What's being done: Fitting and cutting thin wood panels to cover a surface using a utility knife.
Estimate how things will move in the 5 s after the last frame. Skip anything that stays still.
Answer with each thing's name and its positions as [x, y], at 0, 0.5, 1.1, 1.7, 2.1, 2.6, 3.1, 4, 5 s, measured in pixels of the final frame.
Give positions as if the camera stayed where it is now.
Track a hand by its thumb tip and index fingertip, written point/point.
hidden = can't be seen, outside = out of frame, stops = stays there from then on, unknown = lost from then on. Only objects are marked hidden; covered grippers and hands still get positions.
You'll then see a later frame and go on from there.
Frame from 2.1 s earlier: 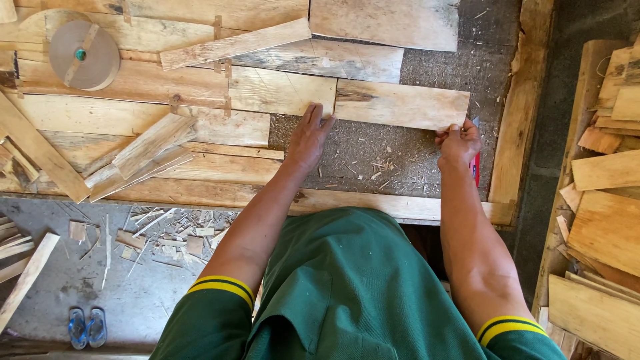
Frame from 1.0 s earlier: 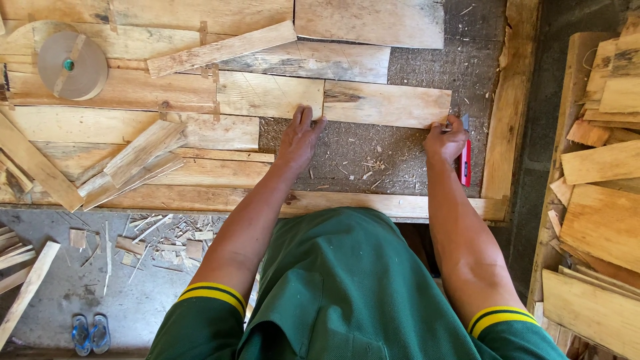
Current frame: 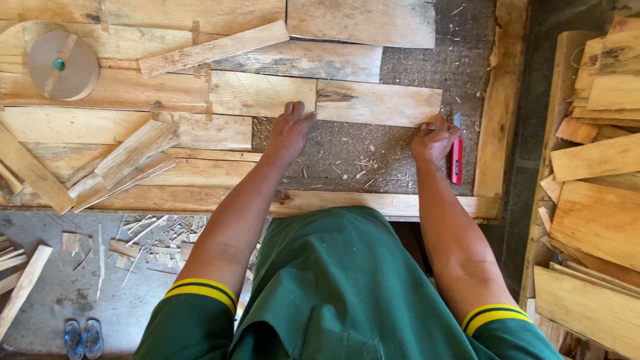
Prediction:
thin wood panel with dark knot streak: [378, 103] [376, 110] [377, 116] [376, 120] [378, 121] [377, 121] stops
red utility knife: [456, 154] [454, 142] [459, 154] [439, 163] [438, 169] [449, 173] [444, 136] [441, 134] [440, 154]
left hand: [304, 125]/[312, 116] [305, 133]/[306, 110] [405, 160]/[422, 142] [407, 160]/[429, 143] [414, 160]/[430, 142] [406, 157]/[430, 140] [415, 153]/[423, 141] stops
right hand: [424, 129]/[441, 119] [449, 150]/[459, 137] [451, 168]/[465, 160] [437, 185]/[445, 159] [435, 194]/[443, 162] [447, 190]/[451, 167] [437, 148]/[448, 129] [439, 151]/[444, 127] [442, 175]/[441, 151]

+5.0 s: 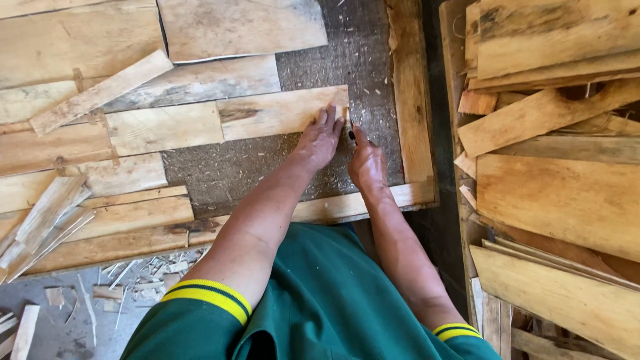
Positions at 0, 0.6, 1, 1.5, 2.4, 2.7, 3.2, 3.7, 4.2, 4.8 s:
red utility knife: [352, 134] [354, 129] [350, 114] [350, 112] [349, 123] [349, 136] [357, 127] [348, 113] [346, 109] [346, 125]
right hand: [360, 154]/[355, 130] [359, 142]/[359, 121] [353, 126]/[356, 105] [356, 127]/[356, 101] [360, 140]/[355, 118] [358, 146]/[352, 127] [361, 143]/[360, 121] [354, 126]/[354, 103] [352, 123]/[352, 99] [355, 139]/[350, 115]

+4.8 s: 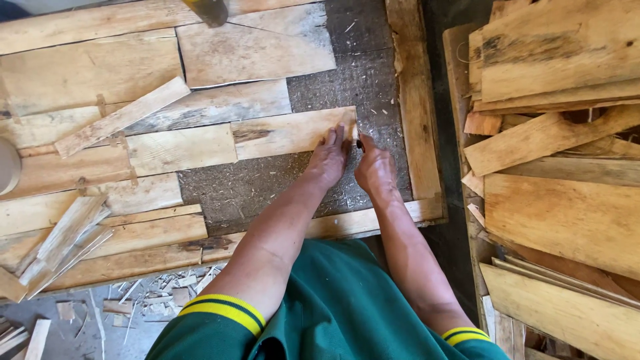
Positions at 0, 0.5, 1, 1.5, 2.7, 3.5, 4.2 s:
red utility knife: [359, 143] [372, 159] [361, 131] [358, 128] [360, 130] [356, 126] [369, 164]
right hand: [368, 156]/[363, 133] [376, 175]/[373, 153] [365, 143]/[366, 122] [362, 144]/[365, 119] [364, 142]/[365, 120] [363, 138]/[362, 113] [377, 176]/[373, 157]

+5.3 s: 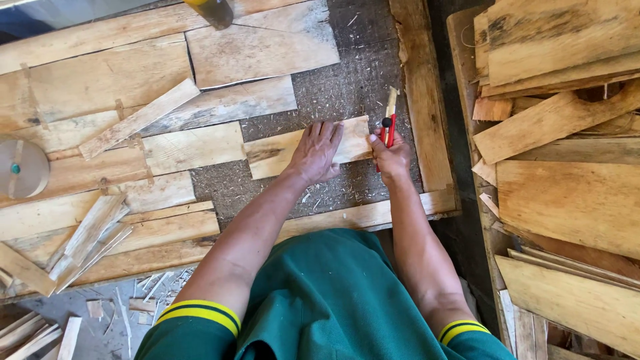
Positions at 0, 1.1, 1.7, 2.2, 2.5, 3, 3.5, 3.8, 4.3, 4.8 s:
thin wood panel with dark knot streak: [308, 147] [286, 146] stops
red utility knife: [388, 125] [355, 152] [354, 150] [353, 151] [354, 147] [357, 154] stops
left hand: [332, 167]/[338, 123] [310, 140]/[310, 139] [307, 140]/[310, 143] [306, 143]/[307, 146] [309, 142]/[312, 147] [307, 147]/[309, 145] [307, 145]/[308, 146] [309, 145]/[311, 145] [309, 145]/[311, 145] [310, 140]/[312, 146]
right hand: [368, 139]/[374, 134] [364, 165]/[360, 144] [364, 171]/[357, 145] [360, 166]/[358, 144] [366, 170]/[358, 142] [363, 167]/[362, 148] [363, 170]/[362, 149] [362, 174]/[362, 151] [363, 170]/[362, 150] [362, 168]/[360, 147]

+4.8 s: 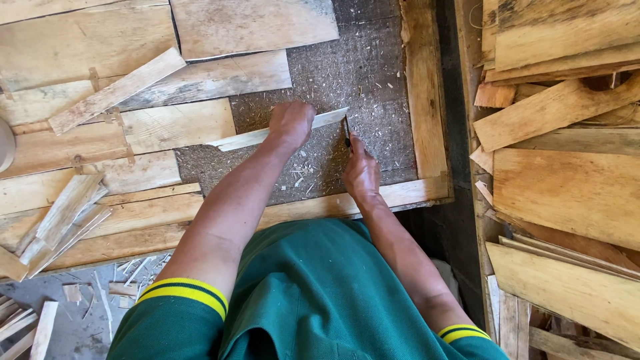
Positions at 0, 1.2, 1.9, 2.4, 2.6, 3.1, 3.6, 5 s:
thin wood panel with dark knot streak: [280, 131] [279, 139] [275, 143] [276, 145] [277, 146] [276, 146] [270, 113] [274, 109]
red utility knife: [348, 140] [370, 156] [351, 156] [347, 154] [346, 149] [359, 161] [366, 145] [329, 99]
left hand: [302, 124]/[304, 131] [313, 153]/[323, 119] [305, 133]/[314, 130] [310, 127]/[319, 133] [310, 129]/[320, 131] [308, 134]/[318, 125] [302, 108]/[305, 80] [322, 131]/[333, 104]
right hand: [355, 153]/[353, 132] [372, 168]/[376, 144] [360, 167]/[358, 143] [359, 161]/[354, 140] [363, 158]/[353, 133] [365, 169]/[363, 148] [369, 154]/[370, 131] [354, 115]/[345, 95]

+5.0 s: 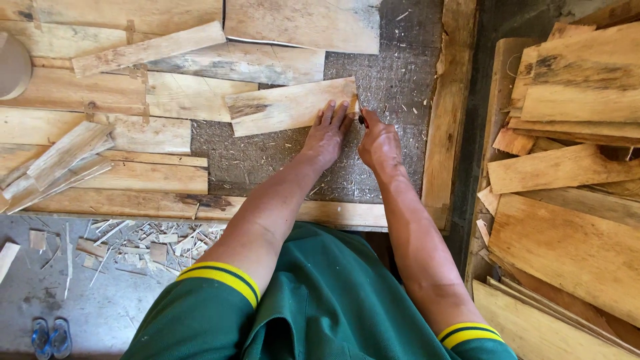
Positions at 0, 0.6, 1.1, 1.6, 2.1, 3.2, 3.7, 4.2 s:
thin wood panel with dark knot streak: [292, 106] [293, 110] [292, 105] [292, 107] [293, 105] [302, 119] [321, 119] [324, 105]
red utility knife: [361, 117] [366, 137] [360, 111] [367, 129] [374, 170] hidden [330, 160] [330, 160]
left hand: [334, 138]/[350, 114] [336, 135]/[349, 112] [333, 137]/[350, 112] [336, 136]/[350, 112] [340, 145]/[340, 124] outside [242, 190]/[233, 172] [252, 136]/[257, 115]
right hand: [371, 132]/[366, 109] [376, 145]/[369, 126] [367, 129]/[368, 106] [376, 144]/[371, 132] [384, 177]/[387, 168] [314, 133]/[296, 89] [333, 141]/[329, 97] [335, 127]/[330, 85]

